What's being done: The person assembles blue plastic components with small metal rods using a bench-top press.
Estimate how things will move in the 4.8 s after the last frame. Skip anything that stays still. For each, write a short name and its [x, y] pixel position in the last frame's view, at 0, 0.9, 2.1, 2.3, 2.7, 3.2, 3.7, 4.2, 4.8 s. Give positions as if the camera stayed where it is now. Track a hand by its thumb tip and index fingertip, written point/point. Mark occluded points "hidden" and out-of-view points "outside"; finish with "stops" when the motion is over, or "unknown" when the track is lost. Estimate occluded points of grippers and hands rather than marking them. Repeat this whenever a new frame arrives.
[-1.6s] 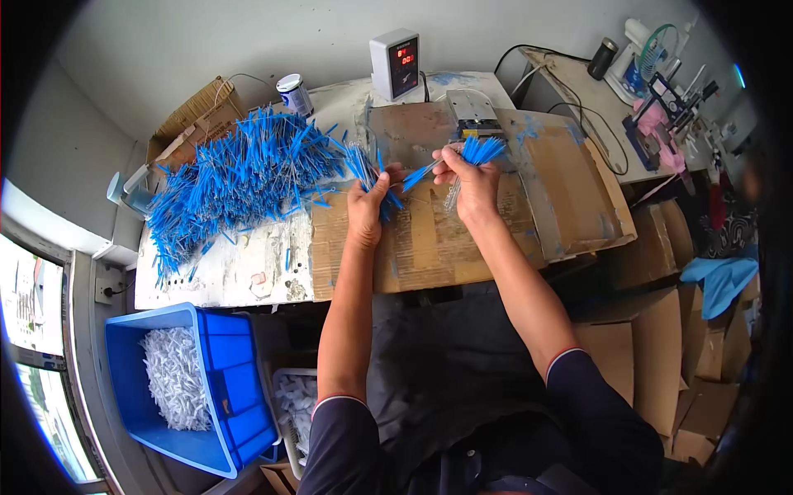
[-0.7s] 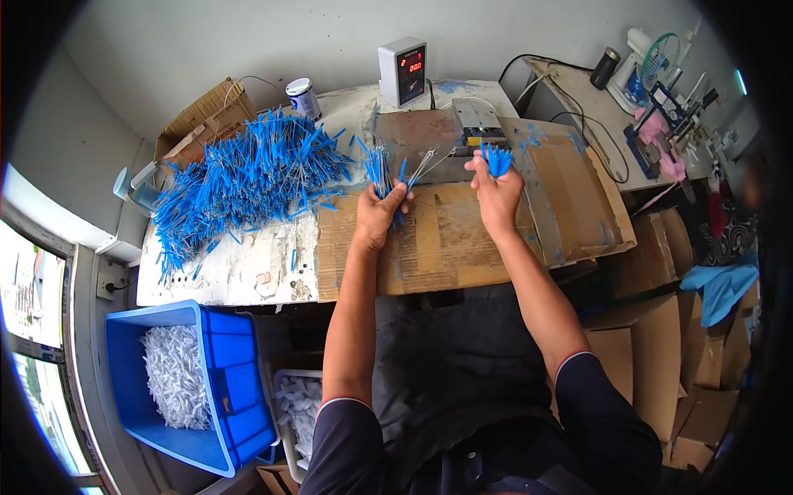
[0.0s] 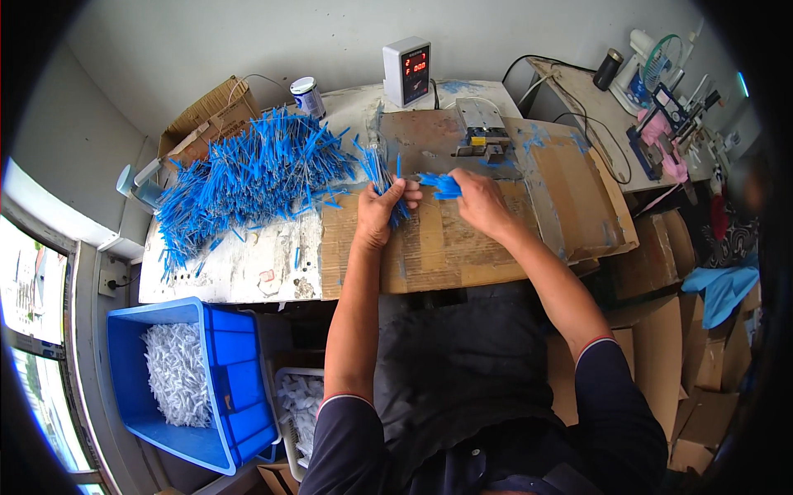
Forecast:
small mixed bundle of blue-tipped metal rods: [382, 178] [401, 186] [413, 188] [418, 188] [417, 185] [426, 189] [439, 195] [416, 175] [426, 174]
large aligned bundle of blue-tipped metal rods: [447, 187] [459, 192] [495, 185] [496, 183] [480, 188] [487, 173] [447, 147] [487, 160] [455, 169]
left hand: [404, 179]/[405, 181] [422, 199]/[418, 195] [434, 194]/[432, 194] [437, 198]/[434, 197] [436, 194]/[435, 193] [444, 207]/[442, 200] [453, 223]/[453, 216] [439, 192]/[430, 192] [425, 188]/[417, 175]
right hand: [459, 188]/[455, 181] [443, 192]/[444, 186] [479, 179]/[476, 181] [479, 181]/[478, 184] [465, 192]/[462, 189] [465, 174]/[463, 175] [433, 163]/[427, 164] [460, 165]/[462, 168] [432, 175]/[438, 177]

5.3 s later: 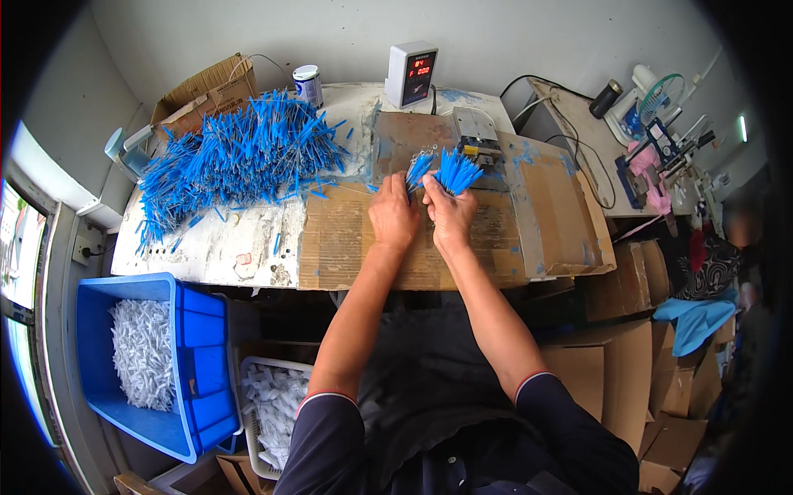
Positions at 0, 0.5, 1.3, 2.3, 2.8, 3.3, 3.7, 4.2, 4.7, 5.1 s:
small mixed bundle of blue-tipped metal rods: [416, 171] [413, 170] [425, 175] [425, 174] [387, 169] [391, 169] [404, 173] stops
large aligned bundle of blue-tipped metal rods: [455, 177] [466, 179] [476, 167] [465, 165] [508, 183] [454, 199] [437, 181] [440, 179] stops
left hand: [412, 190]/[404, 174] [404, 192]/[397, 178] [409, 191]/[409, 175] [409, 188]/[410, 175] [397, 185]/[387, 180] [408, 184]/[393, 185] [413, 191]/[396, 181] [417, 193]/[403, 185] [420, 197]/[413, 187] [420, 198]/[415, 188]
right hand: [426, 179]/[428, 177] [436, 174]/[437, 178] [448, 163]/[450, 171] [439, 165]/[443, 174] [490, 166]/[489, 163] [433, 197]/[437, 198] [413, 184]/[415, 186] [418, 182]/[422, 185] stops

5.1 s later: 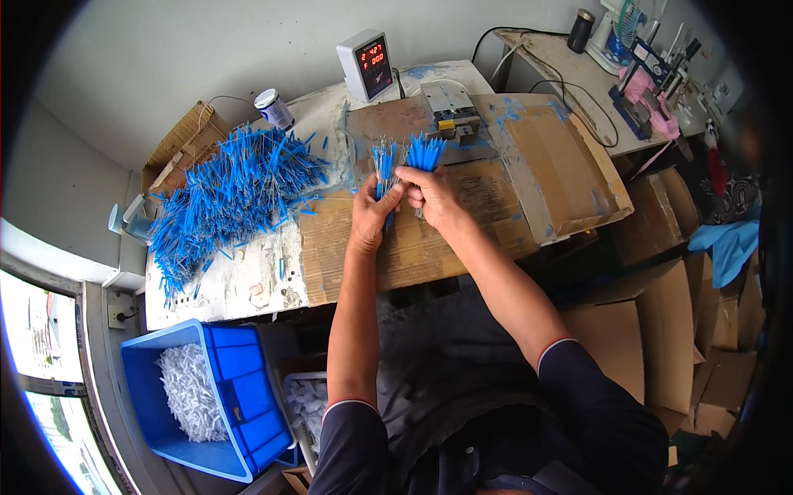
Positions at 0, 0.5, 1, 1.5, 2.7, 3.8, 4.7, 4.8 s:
small mixed bundle of blue-tipped metal rods: [384, 173] [376, 176] [377, 173] [379, 173] [373, 177] [415, 221] [436, 169] [435, 170]
large aligned bundle of blue-tipped metal rods: [424, 161] [422, 162] [434, 159] [435, 154] [426, 197] [488, 166] [482, 171] [483, 171]
left hand: [404, 189]/[398, 180] [389, 179]/[389, 178] [390, 180]/[387, 179] [398, 184]/[391, 178] [389, 175]/[400, 177] [400, 225]/[415, 210] [460, 182]/[459, 186] [459, 180]/[459, 183]
right hand: [399, 171]/[403, 173] [397, 169]/[402, 175] [413, 165]/[418, 172] [413, 160]/[417, 165] [431, 185]/[432, 183] [471, 171]/[469, 166] [461, 178]/[458, 171] [459, 175]/[456, 171]

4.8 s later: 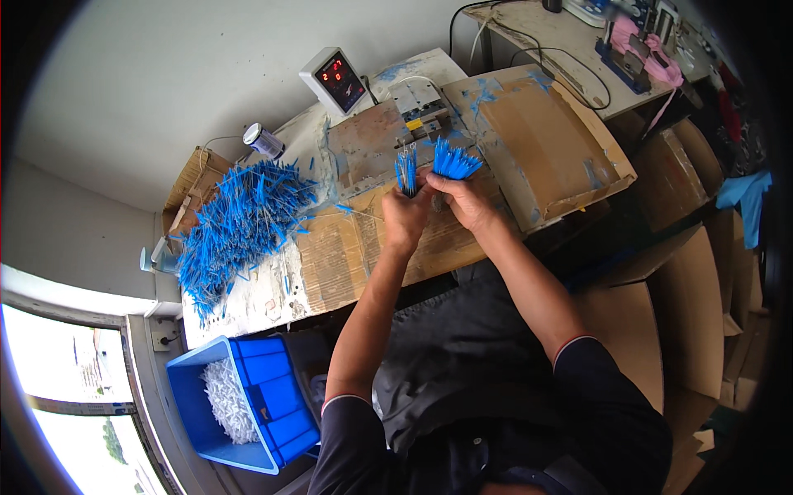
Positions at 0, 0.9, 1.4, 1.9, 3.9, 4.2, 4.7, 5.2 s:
small mixed bundle of blue-tipped metal rods: [406, 174] [414, 229] [366, 183] [369, 185] stops
large aligned bundle of blue-tipped metal rods: [454, 166] [436, 168] [466, 156] [437, 167] [405, 146] [427, 128] [440, 136] [440, 136]
left hand: [432, 180]/[433, 182] [393, 216]/[407, 204] [398, 177]/[395, 174] [397, 187]/[395, 182] [401, 187]/[393, 171] [394, 184]/[392, 173] [398, 186]/[399, 182] [391, 183]/[397, 187]
right hand: [428, 175]/[426, 171] [425, 184]/[421, 190] [443, 164]/[445, 165] [415, 180]/[418, 174] [384, 161]/[387, 161] [404, 131]/[404, 127] [414, 139]/[416, 135] [415, 140]/[416, 137]

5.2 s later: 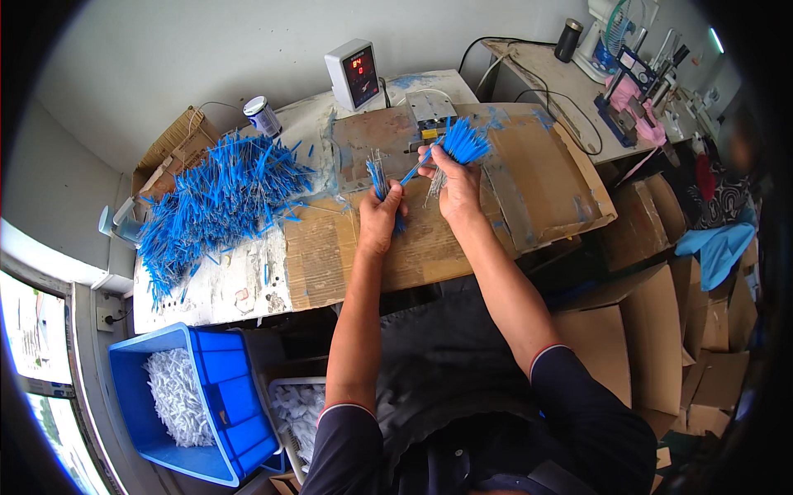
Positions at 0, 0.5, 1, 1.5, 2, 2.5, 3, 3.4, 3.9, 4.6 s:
small mixed bundle of blue-tipped metal rods: [380, 183] [368, 187] [364, 184] [359, 190] [375, 187] [372, 186] [400, 223] [389, 227] [378, 190] [386, 181]
large aligned bundle of blue-tipped metal rods: [460, 148] [466, 151] [407, 189] [474, 167] [457, 161] [473, 160] [455, 175] [463, 174] [451, 178] [462, 173]
left hand: [399, 184]/[402, 189] [383, 180]/[391, 184] [383, 182]/[385, 182] [377, 181]/[379, 183] [399, 185]/[400, 188] [398, 188]/[398, 184] [393, 233]/[403, 220] [380, 237]/[396, 223] [394, 203]/[391, 202] [409, 180]/[409, 179]
right hand: [436, 146]/[435, 145] [436, 145]/[438, 143] [424, 181]/[416, 171] [447, 166]/[448, 158] [431, 161]/[430, 158] [449, 158]/[448, 157] [434, 181]/[436, 178] [443, 178]/[445, 180] [433, 184]/[432, 181] [441, 177]/[439, 176]

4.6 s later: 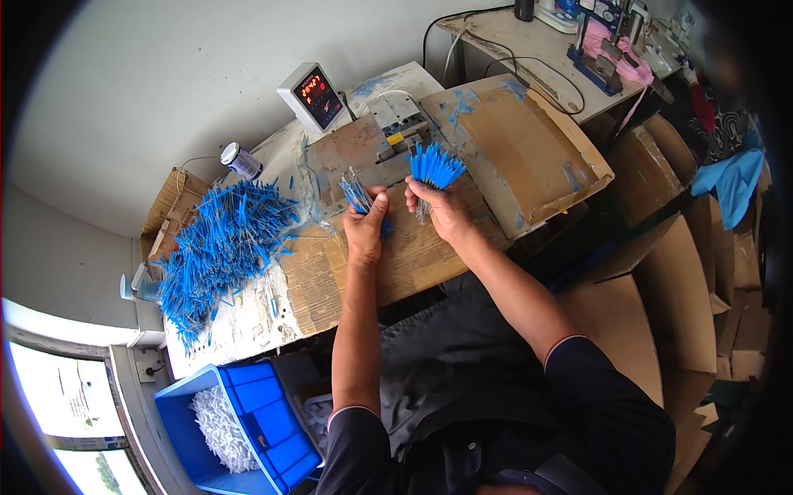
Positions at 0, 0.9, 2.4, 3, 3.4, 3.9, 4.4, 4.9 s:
large aligned bundle of blue-tipped metal rods: [434, 173] [399, 152] [425, 156] [425, 160] [425, 157] [417, 165] [393, 211] [424, 166]
left hand: [382, 193]/[383, 191] [391, 198]/[393, 193] [359, 192]/[370, 194] [363, 192]/[369, 195] [368, 193]/[376, 191] [369, 195]/[372, 194] [377, 198]/[377, 196] [351, 196]/[374, 196]
right hand: [413, 183]/[412, 181] [377, 173]/[383, 170] [397, 166]/[400, 163] [398, 169]/[401, 170] [396, 166]/[399, 160] [387, 174]/[391, 171] [407, 192]/[394, 184] [406, 182]/[407, 178]

